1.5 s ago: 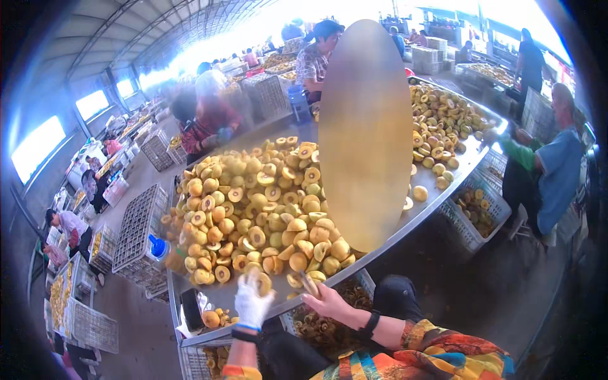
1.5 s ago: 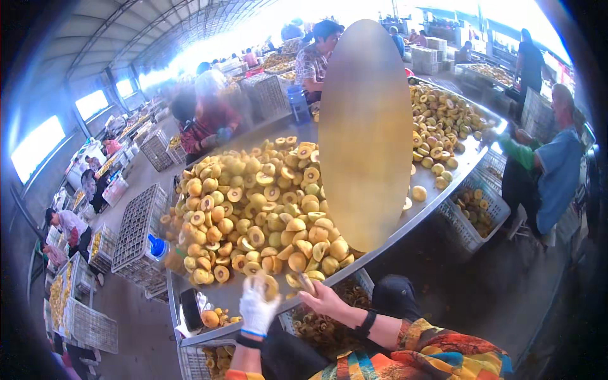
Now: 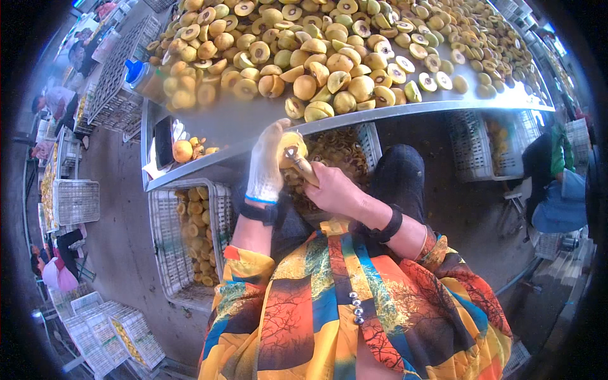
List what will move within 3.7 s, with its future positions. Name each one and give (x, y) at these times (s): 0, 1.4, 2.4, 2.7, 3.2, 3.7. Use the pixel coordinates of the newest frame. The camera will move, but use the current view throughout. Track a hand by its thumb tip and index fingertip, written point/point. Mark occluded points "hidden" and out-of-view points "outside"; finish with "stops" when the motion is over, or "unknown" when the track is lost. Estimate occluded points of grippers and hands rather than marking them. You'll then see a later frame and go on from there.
wooden-handled pitting knife: (303, 166) (319, 177) (305, 143) (306, 163) (303, 168) (309, 164)
yellow peach half: hidden hidden (278, 152) (289, 152) (294, 151) (293, 146)
left hand: (275, 127)/(289, 128) (301, 103)/(288, 100) (250, 135)/(280, 136) (264, 135)/(284, 134) (272, 143)/(282, 135) (271, 142)/(282, 130)
right hand: (306, 186)/(313, 177) (325, 191)/(330, 191) (304, 161)/(319, 154) (306, 181)/(319, 174) (308, 195)/(316, 181) (307, 186)/(318, 177)

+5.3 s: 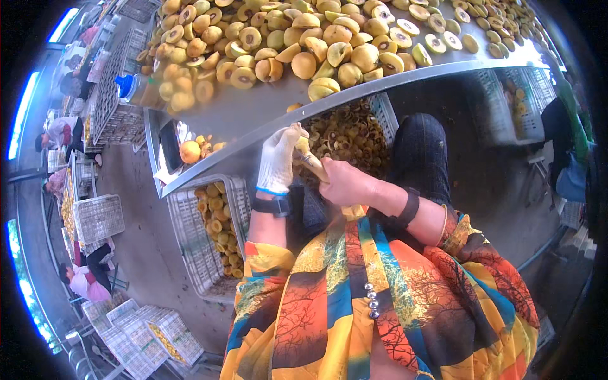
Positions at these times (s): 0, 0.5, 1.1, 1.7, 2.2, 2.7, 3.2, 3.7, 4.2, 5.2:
wooden-handled pitting knife: (313, 164) (307, 164) (307, 169) (305, 165) (316, 164) (345, 122) hidden hidden hidden hidden
yellow peach half: (300, 144) (297, 146) (302, 150) (250, 162) hidden hidden hidden hidden hidden hidden
yellow peach half: (243, 78) (243, 78) (243, 78) (243, 78) (243, 78) (240, 86) (237, 93) (287, 143) hidden hidden
left hand: (292, 124)/(304, 134) (274, 114)/(297, 130) (286, 117)/(305, 135) (216, 149)/(240, 149) (226, 97)/(209, 87) (251, 73)/(246, 75) (261, 75)/(246, 75) (312, 137)/(309, 117) (259, 147)/(284, 125) (285, 137)/(294, 137)
right hand: (323, 184)/(325, 173) (311, 193)/(313, 188) (314, 196)/(316, 194) (312, 183)/(315, 172) (325, 181)/(330, 168) (340, 139)/(347, 125) (351, 137)/(356, 119) (356, 125)/(349, 124) (303, 155)/(315, 141) (316, 189)/(319, 179)

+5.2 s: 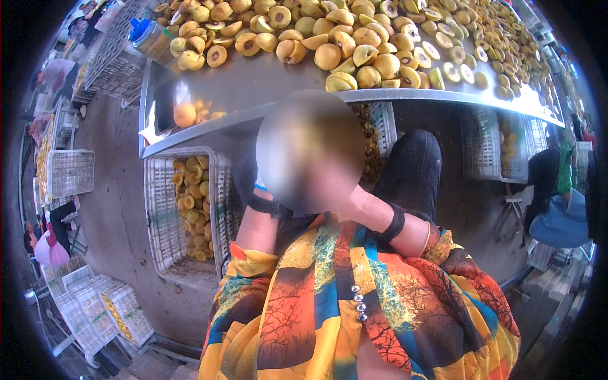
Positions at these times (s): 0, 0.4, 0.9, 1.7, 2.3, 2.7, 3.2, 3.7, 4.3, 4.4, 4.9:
wooden-handled pitting knife: hidden (306, 162) (318, 162) (310, 168) (341, 147) (351, 106) (317, 108) (308, 138) (306, 155) (304, 167) hidden
yellow peach half: hidden (302, 137) (316, 139) (222, 155) hidden hidden hidden hidden hidden hidden hidden
greenish-yellow peach half: (340, 83) (340, 83) (340, 83) (340, 83) (340, 80) (298, 82) (306, 118) (305, 118) (298, 126) (269, 122) hidden
left hand: (293, 120)/(301, 122) (287, 118)/(296, 122) (311, 118)/(316, 123) (209, 131)/(217, 131) (344, 85)/(324, 79) (282, 89)/(281, 55) (273, 97)/(296, 101) (278, 97)/(299, 106) (281, 92)/(308, 118) (239, 97)/(268, 104) (257, 94)/(239, 85)
right hand: (308, 181)/(312, 171) (305, 182)/(309, 180) (312, 188)/(314, 182) (309, 189)/(315, 181) (335, 166)/(346, 161) (335, 121)/(337, 113) (309, 125)/(326, 117) (312, 162)/(323, 154) (302, 182)/(308, 182) (304, 192)/(306, 190) (350, 152)/(344, 137)

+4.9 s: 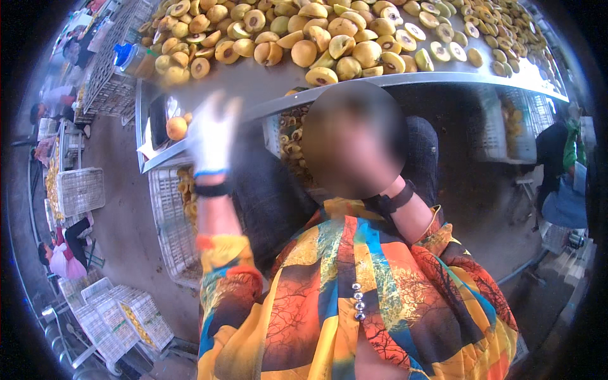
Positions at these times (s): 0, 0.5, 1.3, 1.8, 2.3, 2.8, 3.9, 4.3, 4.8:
wooden-handled pitting knife: hidden hidden hidden (302, 155) (316, 162) hidden hidden (304, 140) (305, 149)
yellow peach half: (321, 77) (318, 72) (287, 111) (297, 131) hidden hidden hidden hidden hidden
orange-yellow peach half: (304, 53) (304, 53) (304, 53) (304, 53) (304, 53) hidden (297, 107) (290, 124) (297, 130)
left hand: (236, 103)/(219, 95) (322, 61)/(309, 60) (258, 101)/(280, 96) (286, 109)/(294, 113) (188, 143)/(184, 146) (300, 67)/(292, 54) (268, 97)/(288, 88) (275, 94)/(296, 106) (286, 100)/(303, 114)
right hand: (339, 147)/(332, 132) (353, 119)/(365, 110) (308, 149)/(305, 143) (296, 175)/(303, 172) (323, 175)/(326, 163) (323, 150)/(332, 137) (306, 143)/(321, 141) (301, 152)/(318, 150) (303, 158)/(309, 166)

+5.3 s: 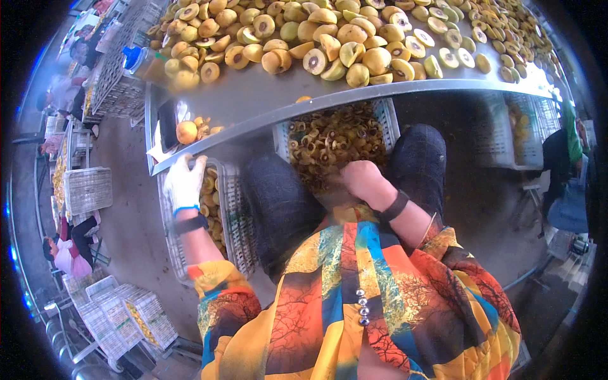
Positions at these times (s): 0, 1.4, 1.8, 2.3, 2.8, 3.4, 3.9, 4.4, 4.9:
wooden-handled pitting knife: hidden (275, 66) (265, 73) (271, 102) (277, 141) (287, 156) (309, 165) (308, 134) (314, 116)
yellow peach half: hidden hidden (248, 106) (246, 118) (264, 124) (278, 129) hidden hidden hidden
orange-yellow peach half: hidden (257, 92) (254, 89) (258, 93) (261, 96) (261, 96) (261, 96) (258, 103) (294, 138)
left hand: (203, 157)/(191, 154) (248, 124)/(242, 102) (230, 97)/(250, 94) (216, 116)/(235, 107) (236, 114)/(251, 112) (244, 109)/(280, 110) (236, 109)/(216, 107) (239, 98)/(254, 85) (260, 105)/(296, 110)
right hand: (343, 187)/(342, 178) (258, 80)/(264, 87) (248, 101)/(258, 80) (272, 119)/(294, 113) (280, 159)/(299, 152) (300, 157)/(296, 184) (320, 180)/(327, 168) (305, 154)/(323, 147) (301, 140)/(316, 113)

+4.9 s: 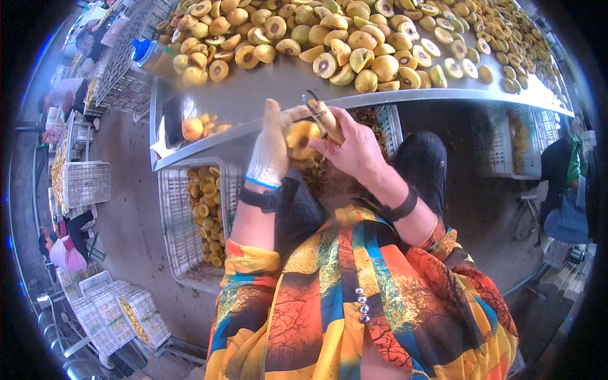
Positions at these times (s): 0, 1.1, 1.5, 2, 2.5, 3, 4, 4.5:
wooden-handled pitting knife: (324, 118) (311, 138) (299, 196) (313, 144) (308, 155) (310, 164) (312, 157) (340, 155)
orange-yellow peach half: (303, 139) (295, 142) (293, 142) (300, 137) (302, 137) (305, 137) (193, 183) hidden
left hand: (272, 103)/(306, 112) (304, 134)/(312, 137) (269, 116)/(295, 128) (275, 119)/(294, 121) (287, 122)/(299, 122) (293, 119)/(300, 119) (177, 164)/(186, 164) (329, 75)/(320, 57)
right hand: (311, 141)/(326, 115) (320, 159)/(324, 150) (315, 202)/(316, 194) (313, 164)/(328, 155) (317, 180)/(323, 171) (310, 185)/(313, 182) (312, 174)/(321, 165) (340, 174)/(353, 170)

